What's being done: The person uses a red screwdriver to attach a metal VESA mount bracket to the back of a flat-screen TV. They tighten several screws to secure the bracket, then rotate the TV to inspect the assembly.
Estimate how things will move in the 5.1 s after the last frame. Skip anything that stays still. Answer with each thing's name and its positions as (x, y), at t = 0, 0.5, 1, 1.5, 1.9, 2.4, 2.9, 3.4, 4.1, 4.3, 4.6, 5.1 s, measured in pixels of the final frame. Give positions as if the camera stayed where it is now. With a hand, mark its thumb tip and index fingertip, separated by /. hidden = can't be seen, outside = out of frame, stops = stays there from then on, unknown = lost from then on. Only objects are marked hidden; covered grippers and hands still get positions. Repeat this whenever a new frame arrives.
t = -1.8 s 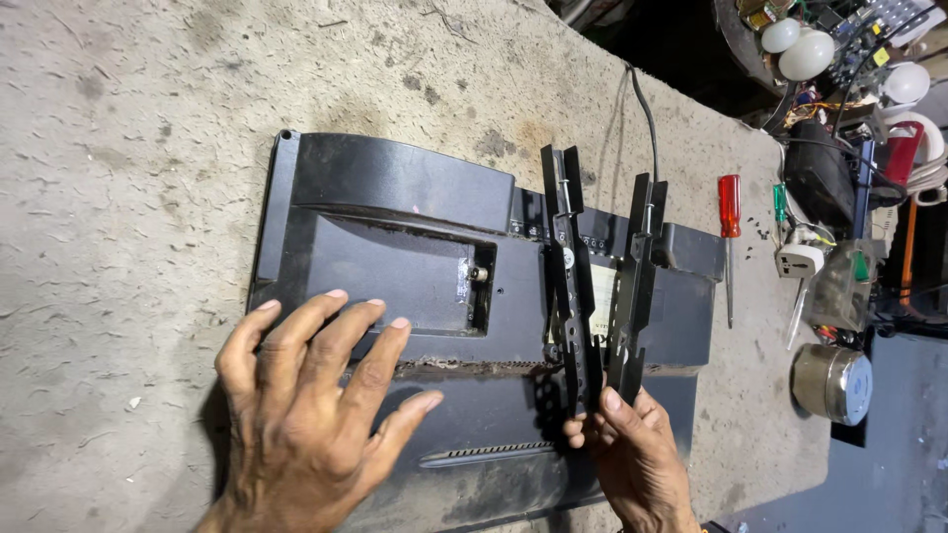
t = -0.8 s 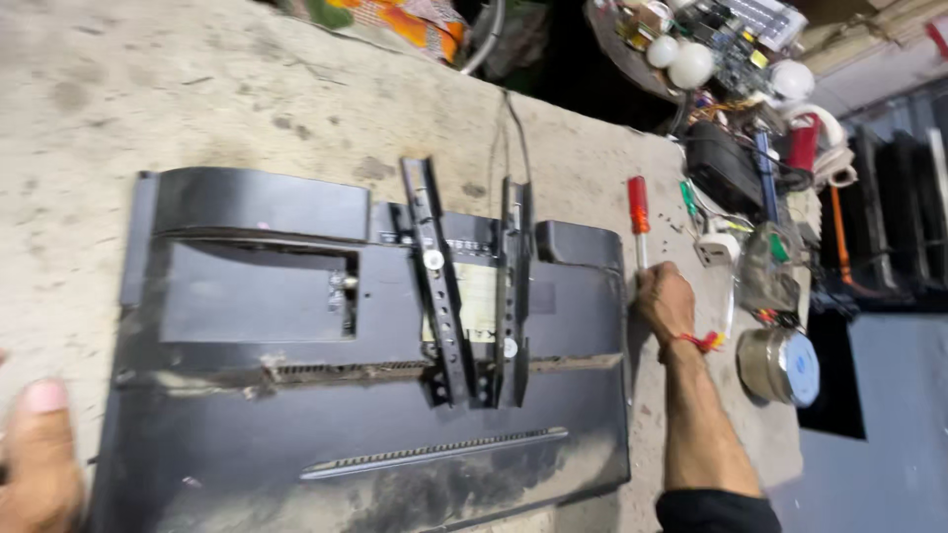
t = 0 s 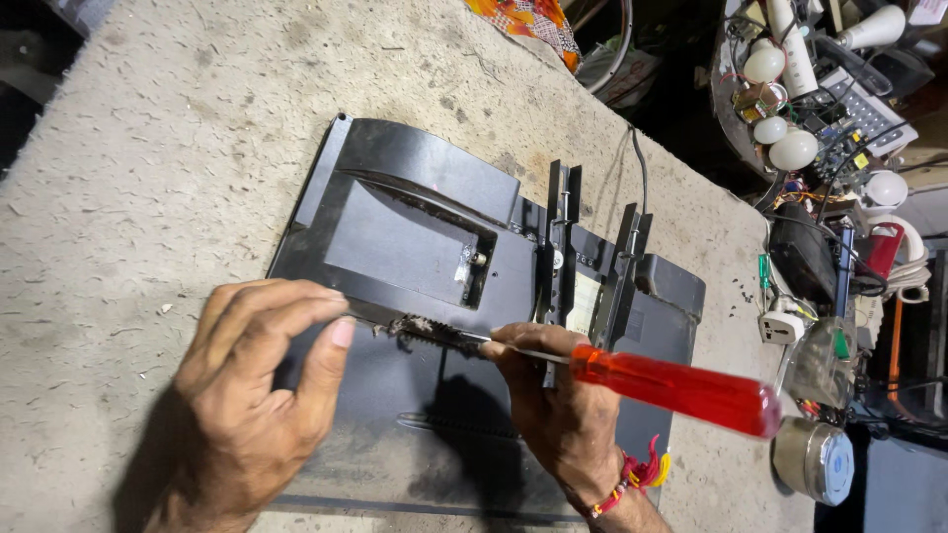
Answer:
red-handled screwdriver: (600, 367) (585, 360) (565, 354) (535, 343) (519, 339) (661, 384) (692, 425) (808, 435) (671, 520) (682, 513) (750, 366) (743, 334)
black metal mount bracket: (555, 274) (555, 274) (555, 274) (555, 274) (555, 274) (555, 274) (555, 274) (555, 274) (555, 274) (555, 274) (555, 274) (560, 294)
left hand: (354, 327)/(341, 296) (482, 342)/(487, 340) (490, 343)/(494, 346) (464, 349)/(483, 277) (443, 350)/(477, 261) (448, 390)/(462, 321) (549, 476)/(531, 466) (494, 514)/(481, 507) (550, 521)/(541, 515) (588, 486)/(586, 491) (559, 410)/(524, 400) (498, 326)/(482, 353)
right hand: (492, 352)/(525, 336) (636, 374)/(628, 291) (603, 384)/(561, 342) (503, 364)/(505, 333) (472, 363)/(487, 327) (541, 371)/(553, 346) (646, 427)/(643, 409) (765, 426)/(748, 414) (641, 528)/(652, 510) (640, 521)/(657, 513) (709, 378)/(708, 371) (716, 345)/(727, 338)

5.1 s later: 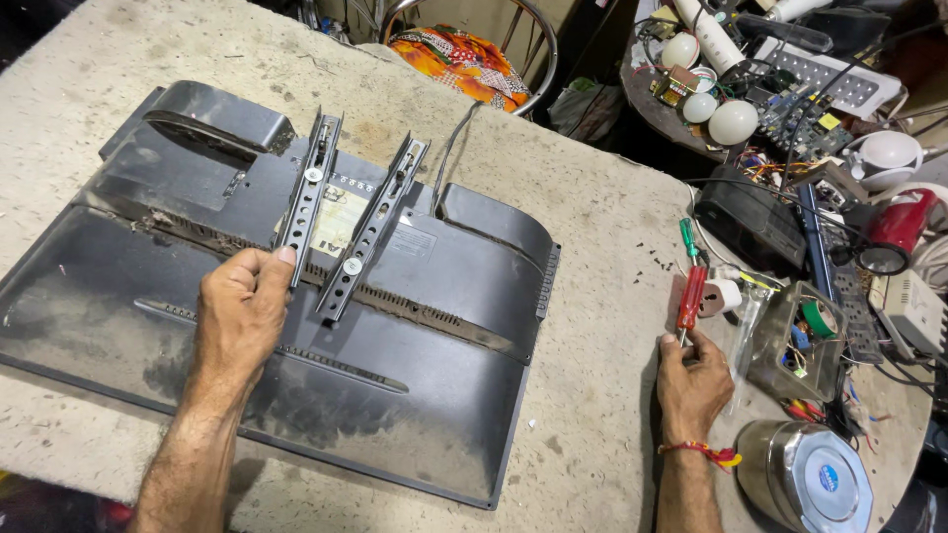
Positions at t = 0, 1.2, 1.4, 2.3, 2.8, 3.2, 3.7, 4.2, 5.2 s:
black flat-screen TV: (289, 274) (300, 282) (299, 280) (296, 286) (291, 287) (290, 301) (287, 296) (288, 297) (294, 302)
red-handled screwdriver: (687, 317) (677, 345) stops
left hand: (288, 251)/(289, 286) (282, 309)/(289, 266) (223, 270)/(226, 210) (223, 268)/(228, 226) (227, 262)/(229, 230) (230, 302)/(233, 257) (228, 285)/(224, 249) (231, 277)/(226, 253) (224, 208)/(226, 129)
right hand: (669, 339)/(689, 333) (400, 319)/(418, 192) (407, 325)/(430, 215) (456, 339)/(440, 221) (449, 342)/(442, 232) (421, 343)/(425, 239) (432, 336)/(426, 219) (441, 339)/(432, 237) (507, 300)/(586, 285)

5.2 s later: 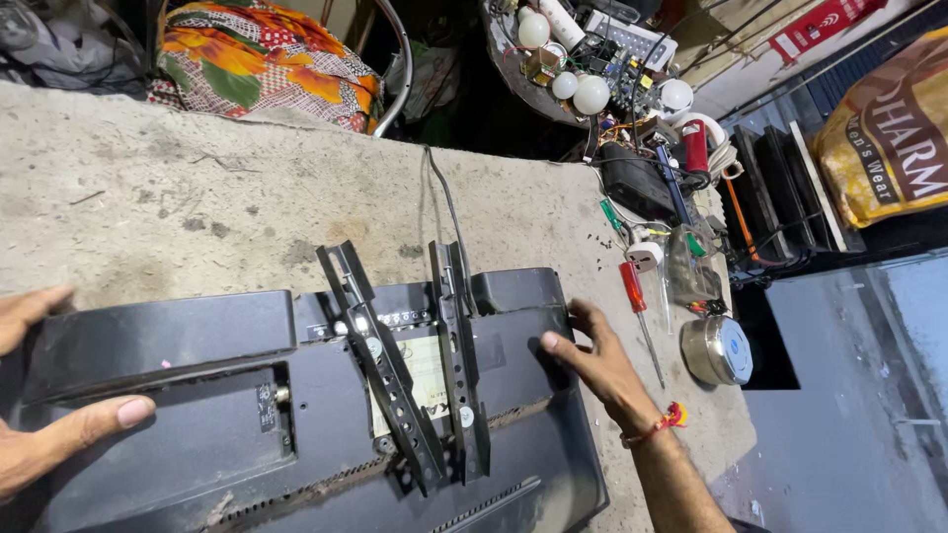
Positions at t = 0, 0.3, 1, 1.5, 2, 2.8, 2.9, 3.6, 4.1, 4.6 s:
black flat-screen TV: (333, 452) (333, 416) (355, 365) (331, 389) (337, 435) (317, 456) (323, 450) (363, 459) (386, 444) (386, 444)
black metal mount bracket: (379, 363) (379, 363) (379, 363) (379, 363) (395, 383) (382, 370) (376, 372) (368, 369) stops
left hand: (160, 398)/(76, 288) (156, 410)/(105, 325) unknown
right hand: (545, 341)/(577, 292) (515, 333)/(513, 268) (519, 329)/(519, 279) (516, 329)/(518, 272) (444, 481)/(472, 423) (406, 461)/(457, 446) (388, 482)/(437, 458) (552, 494)/(577, 457) (470, 404)/(472, 384) (378, 501)/(386, 487)

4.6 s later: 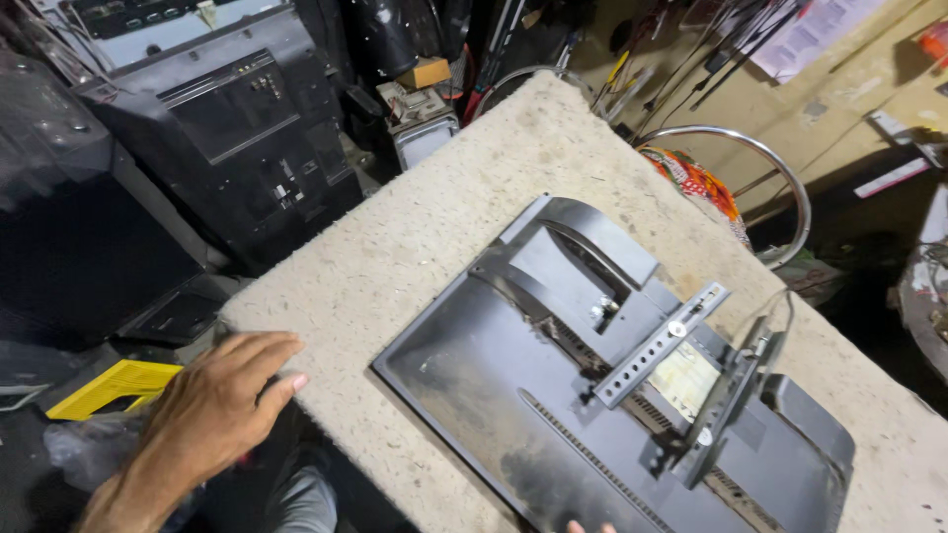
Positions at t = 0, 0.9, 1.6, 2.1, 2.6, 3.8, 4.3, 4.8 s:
left hand: (295, 382)/(295, 337) (240, 236)/(258, 229) unknown
right hand: (538, 473)/(551, 471) (276, 294)/(337, 261) (329, 316)/(352, 293) (363, 277)/(386, 266) (550, 141)/(569, 152) (562, 141)/(566, 186) (561, 177)/(559, 194) (526, 194)/(517, 205)

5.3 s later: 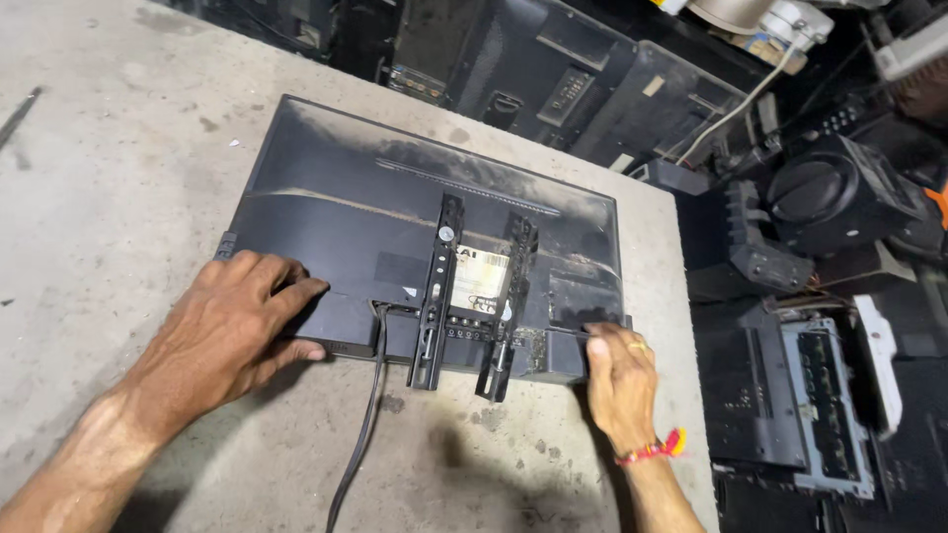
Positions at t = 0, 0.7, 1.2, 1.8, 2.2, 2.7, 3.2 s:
black flat-screen TV: (441, 249) (423, 262) (432, 272) (442, 270) (438, 269) (425, 268) (411, 273)
black power cord: (366, 429) (366, 429) (366, 429) (384, 391) (403, 468) (385, 502) (419, 388)
left hand: (328, 360)/(325, 280) (294, 378)/(288, 307) (298, 389)/(288, 314) (317, 394)/(307, 311) (316, 395)/(305, 318) (291, 381)/(278, 306) (257, 390)/(256, 311)
right hand: (599, 344)/(596, 332) (612, 349)/(592, 352) (583, 383)/(580, 387) (361, 458)/(398, 416) (411, 325)/(435, 321) (373, 351)/(372, 339) (547, 421)/(571, 351)

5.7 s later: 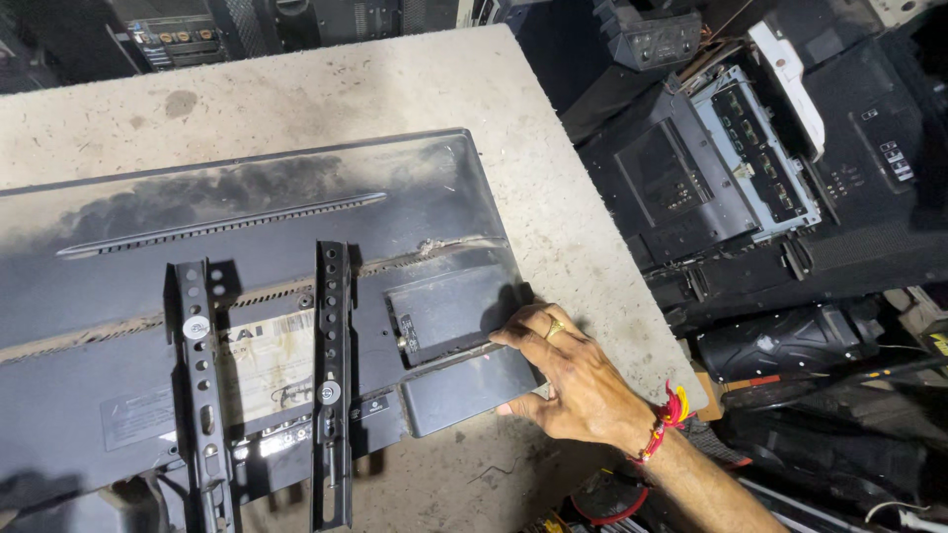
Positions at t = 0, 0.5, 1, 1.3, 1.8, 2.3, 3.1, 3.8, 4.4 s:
black flat-screen TV: (222, 318) (236, 321) (239, 318) (238, 315) (236, 322) (227, 330) (240, 332) (283, 308) (233, 338)
black metal mount bracket: (332, 385) (348, 422) (359, 420) (370, 414) (369, 420) (357, 403) (339, 409) (334, 405) (340, 455)
right hand: (502, 418)/(496, 338) (490, 412)/(484, 337) (493, 416)/(483, 342) (485, 418)/(480, 342) (483, 417)/(478, 341) (494, 332)/(494, 280) (502, 262)/(495, 231) (477, 287)/(502, 242) (500, 311)/(519, 293)

